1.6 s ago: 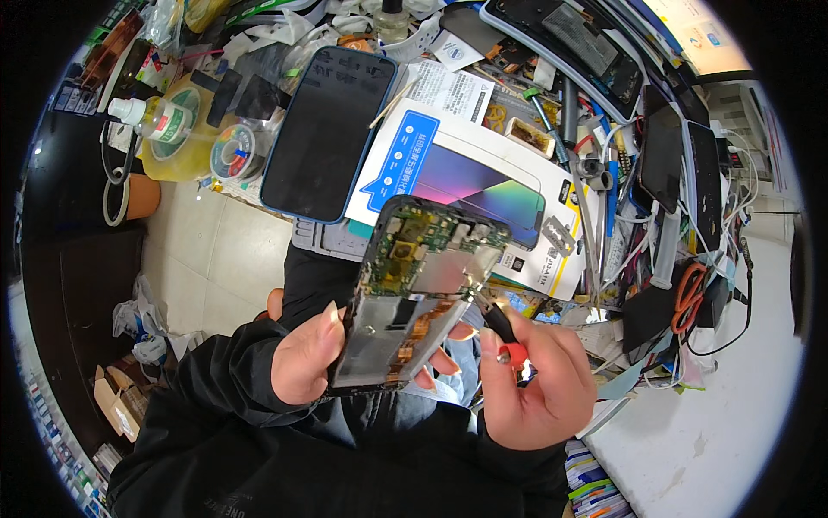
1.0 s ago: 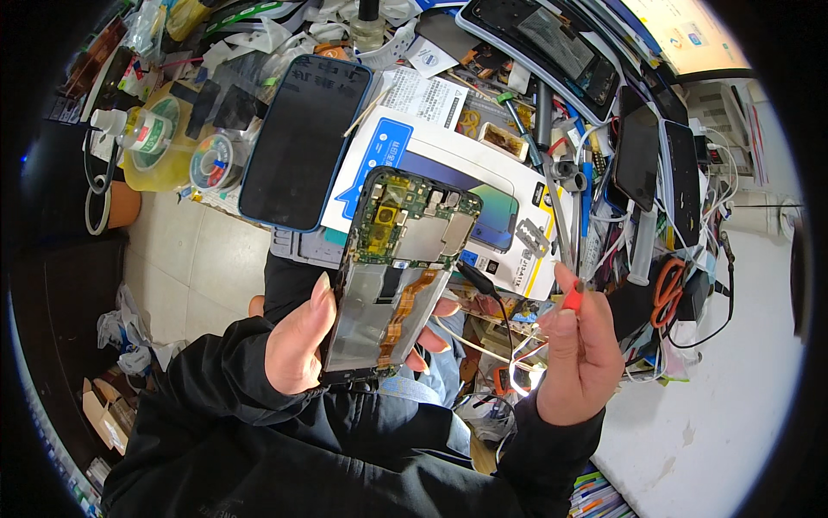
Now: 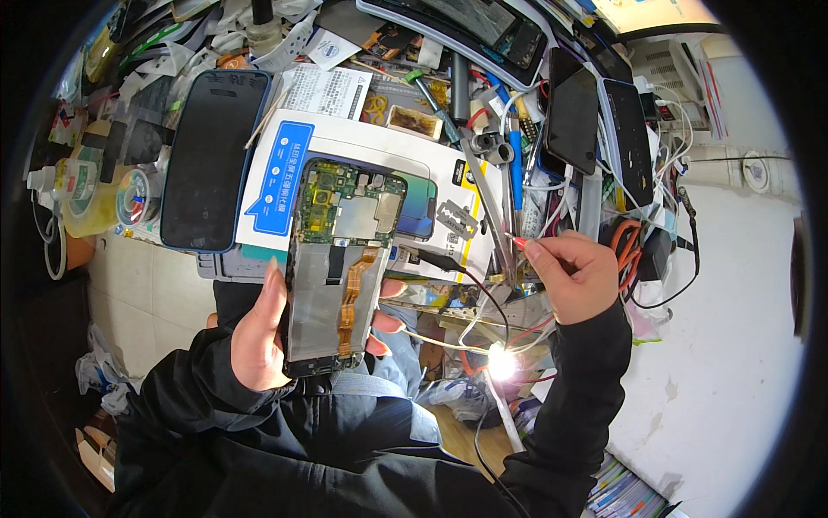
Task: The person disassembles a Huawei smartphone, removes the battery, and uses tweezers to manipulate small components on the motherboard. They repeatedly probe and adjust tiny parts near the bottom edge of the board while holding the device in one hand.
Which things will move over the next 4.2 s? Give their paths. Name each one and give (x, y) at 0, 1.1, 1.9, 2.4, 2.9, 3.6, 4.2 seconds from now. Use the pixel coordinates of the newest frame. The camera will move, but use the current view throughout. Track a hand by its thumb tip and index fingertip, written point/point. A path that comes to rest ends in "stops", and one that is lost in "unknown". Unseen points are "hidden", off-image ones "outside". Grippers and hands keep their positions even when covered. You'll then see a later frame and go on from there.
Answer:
opened Huawei phone with exposed motherboard: hidden (352, 295) (386, 282) (364, 297) (360, 286) (328, 203) (331, 207)
red alligator clip lead: (521, 243) (505, 249) (491, 249) (489, 238) (549, 229) (485, 224) (464, 245)
metal tweezers: (489, 207) (489, 207) (489, 207) (489, 207) (500, 165) hidden hidden
right hand: (531, 249)/(528, 251) (518, 255)/(519, 251) (497, 258)/(512, 248) (470, 235)/(492, 216) (524, 238)/(522, 202) (487, 254)/(482, 217) (476, 255)/(470, 240)

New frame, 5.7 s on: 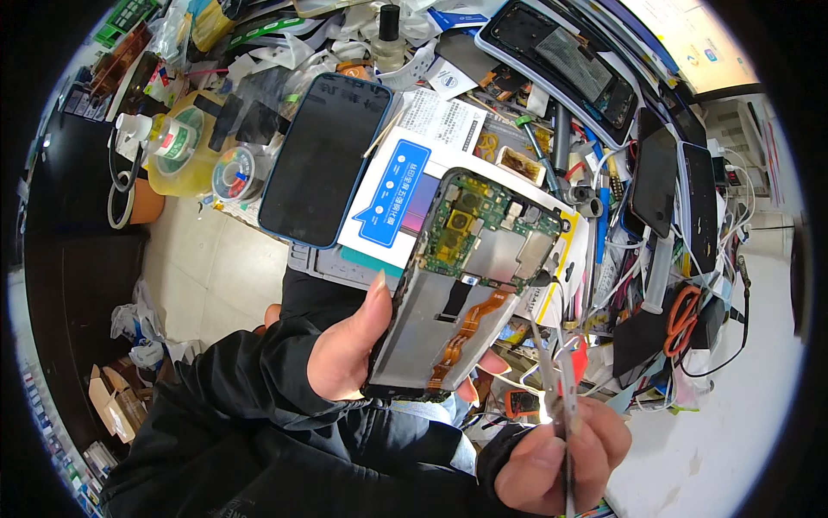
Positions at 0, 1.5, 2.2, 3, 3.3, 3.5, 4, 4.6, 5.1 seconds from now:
opened Huawei phone with exposed motherboard: (459, 287) hidden (433, 290) (444, 287) (442, 289) (449, 296) (481, 308) (468, 277) (423, 248)
red alligator clip lead: (578, 359) (553, 354) (546, 343) (568, 354) (563, 355) (559, 358) (581, 360) (604, 363) (580, 306)
black alligator clip lead: (541, 278) hidden (497, 297) (515, 275) (510, 275) (513, 274) (521, 272) (533, 269) (507, 259)
metal tweezers: (559, 388) (534, 378) (534, 405) (546, 403) (541, 406) (544, 405) (555, 392) (616, 375) (570, 271)
right hand: (542, 443)/(565, 417) (509, 425)/(543, 412) (500, 393)/(529, 382) (523, 394)/(556, 384) (521, 397)/(548, 385) (521, 398)/(547, 386) (539, 400)/(558, 380) (595, 408)/(618, 381) (621, 241)/(621, 236)

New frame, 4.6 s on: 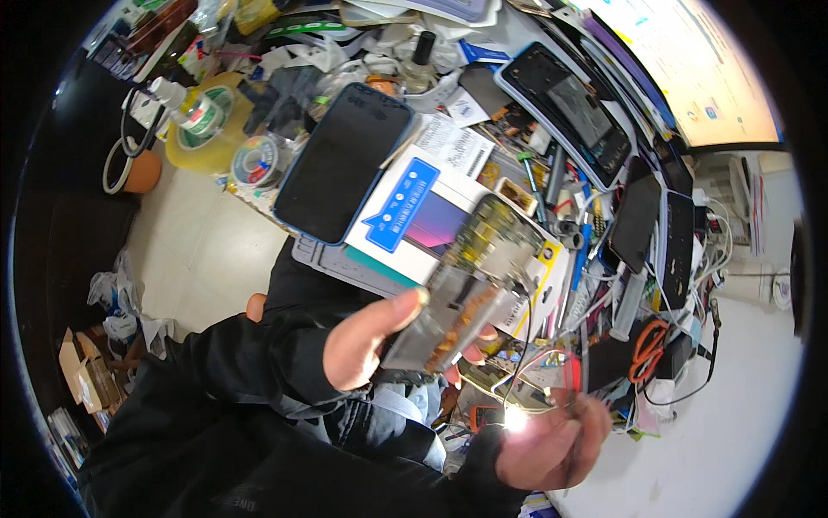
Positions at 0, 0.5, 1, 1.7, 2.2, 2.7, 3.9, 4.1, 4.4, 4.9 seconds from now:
opened Huawei phone with exposed motherboard: (459, 287) (428, 257) (416, 253) (397, 224) (373, 250) (376, 253) (408, 217) (419, 226) (442, 240) (441, 251)
black and orange Huawei battery: (580, 110) (580, 110) (580, 110) (580, 110) (580, 110) (579, 107) (560, 226) (469, 291) (428, 305) (427, 300)
red alligator clip lead: (572, 373) (555, 322) (534, 270) (531, 253) (522, 259) stops
black alligator clip lead: (516, 287) (495, 275) (495, 275) (495, 275) (495, 275) (495, 275) (495, 275) hidden hidden hidden
metal tweezers: (582, 382) (545, 289) (502, 207) stops
left hand: (415, 282)/(479, 299) (354, 229)/(454, 226) (341, 232)/(449, 239) (310, 189)/(437, 197) (296, 205)/(427, 235) (302, 210)/(425, 242) (344, 182)/(446, 196) (365, 196)/(446, 210) (381, 219)/(440, 224) (408, 249)/(448, 236)
right hand: (561, 414)/(583, 392) (596, 271)/(596, 268) (506, 304)/(517, 269) (528, 274)/(548, 240) (587, 141)/(605, 107) (588, 130)/(601, 100) (589, 256)/(586, 195) (488, 341)/(515, 257) (431, 373)/(469, 291) (418, 378)/(463, 299)

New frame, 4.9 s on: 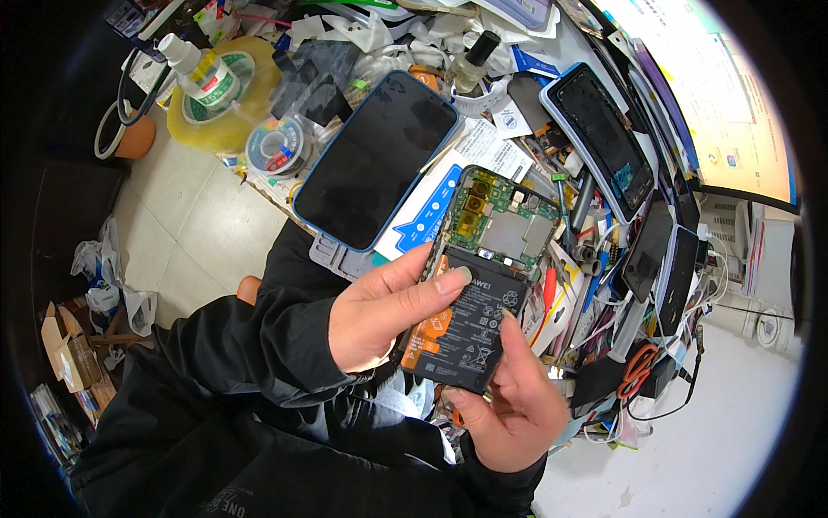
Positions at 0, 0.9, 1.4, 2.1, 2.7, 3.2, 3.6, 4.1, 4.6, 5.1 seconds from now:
opened Huawei phone with exposed motherboard: (479, 272) (483, 287) (479, 294) (485, 325) (487, 333) (489, 338) (485, 331) (467, 335) (373, 332) (373, 306)
black and orange Huawei battery: (463, 324) (461, 337) (456, 341) (453, 371) (456, 380) (458, 384) (457, 372) (444, 372) (360, 363) (358, 319)
white USB charging cable: hidden hidden hidden hidden hidden hidden hidden hidden (498, 403) (438, 335)
left hand: (449, 269)/(483, 255) (440, 287)/(475, 262) (434, 296)/(474, 267) (433, 344)/(466, 284) (453, 366)/(479, 313) (459, 373)/(484, 323) (447, 393)/(479, 308) (417, 417)/(441, 396) (377, 388)/(402, 348) (319, 314)/(404, 320)
right hand: (439, 394)/(494, 322) (435, 392)/(473, 362) (437, 392)/(472, 367) (495, 363)/(545, 283) (489, 372)/(531, 299) (490, 372)/(534, 307) (500, 352)/(542, 298) (491, 345)/(524, 293) (421, 388)/(457, 328) (407, 372)/(421, 347)

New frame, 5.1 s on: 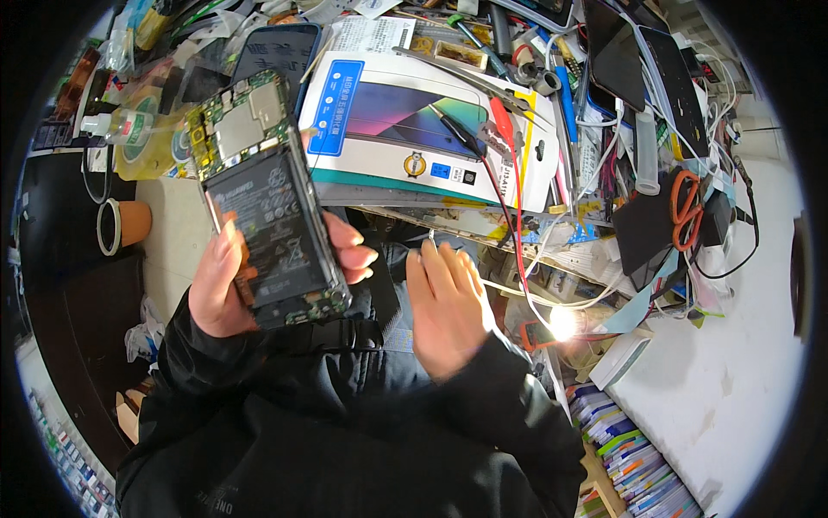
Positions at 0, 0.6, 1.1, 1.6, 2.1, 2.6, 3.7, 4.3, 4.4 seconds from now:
opened Huawei phone with exposed motherboard: (265, 201) (240, 136) (285, 131) (313, 144) (382, 203) (444, 272) (360, 304) (349, 310) (333, 317)
black and orange Huawei battery: (272, 227) (238, 140) (284, 135) (306, 141) (376, 191) (447, 259) (354, 294) (345, 301) (334, 318)
white USB charging cable: (432, 241) (336, 318) (373, 265) (394, 296) (425, 406) (479, 426) (394, 417) (369, 411) (419, 300)
left hand: (202, 221)/(326, 212) (195, 121)/(287, 94) (227, 108)/(322, 75) (233, 111)/(350, 78) (293, 137)/(425, 137) (361, 192)/(509, 222) (330, 271)/(374, 272) (320, 274)/(367, 277) (311, 283)/(366, 302)
right hand: (417, 295)/(420, 262) (374, 330)/(358, 303) (381, 310)/(374, 295) (386, 338)/(373, 315) (408, 410)/(399, 377) (457, 420)/(445, 406) (397, 417)/(378, 387) (392, 418)/(374, 380) (398, 417)/(376, 374)

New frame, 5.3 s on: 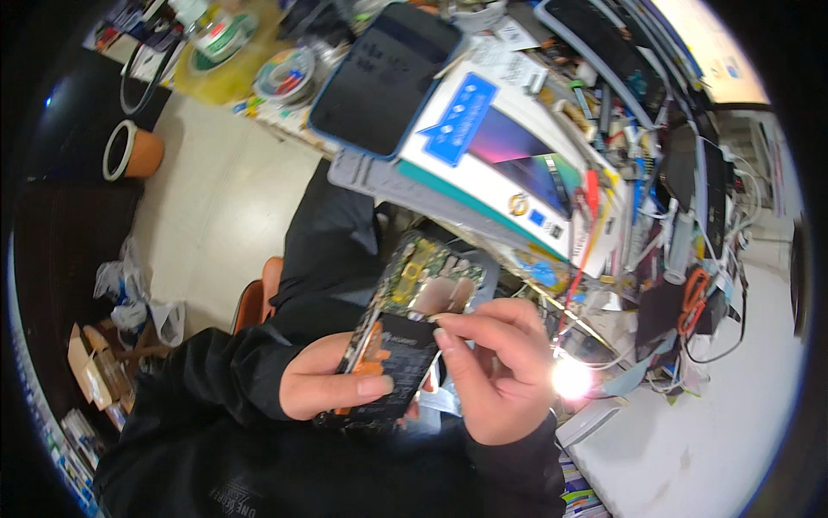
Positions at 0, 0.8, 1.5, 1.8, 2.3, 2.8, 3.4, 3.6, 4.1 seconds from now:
opened Huawei phone with exposed motherboard: (404, 337) (494, 159) (491, 151) stops
black and orange Huawei battery: (392, 365) (498, 174) (490, 168) stops
red alligator clip lead: (593, 192) (593, 192) (625, 239) (609, 217) (574, 177) hidden hidden hidden hidden
metal tweezers: hidden (570, 143) (656, 184) (707, 185) (607, 92) (568, 76) (561, 77) (564, 66) (545, 58)
left hand: (380, 378)/(422, 381) (508, 196)/(492, 162) (623, 264)/(604, 250) (602, 269)/(601, 203) (380, 240)/(398, 184) (366, 213)/(379, 158) (399, 186)/(412, 132) (407, 166)/(415, 117) (437, 126)/(437, 87)
right hand: (444, 339)/(443, 316) (594, 183)/(600, 153) (651, 246)/(658, 223) (704, 222)/(711, 210) (549, 80)/(545, 62) (526, 69)/(519, 56) (522, 71)/(518, 56) (522, 65)/(518, 53) (502, 59)/(495, 48)

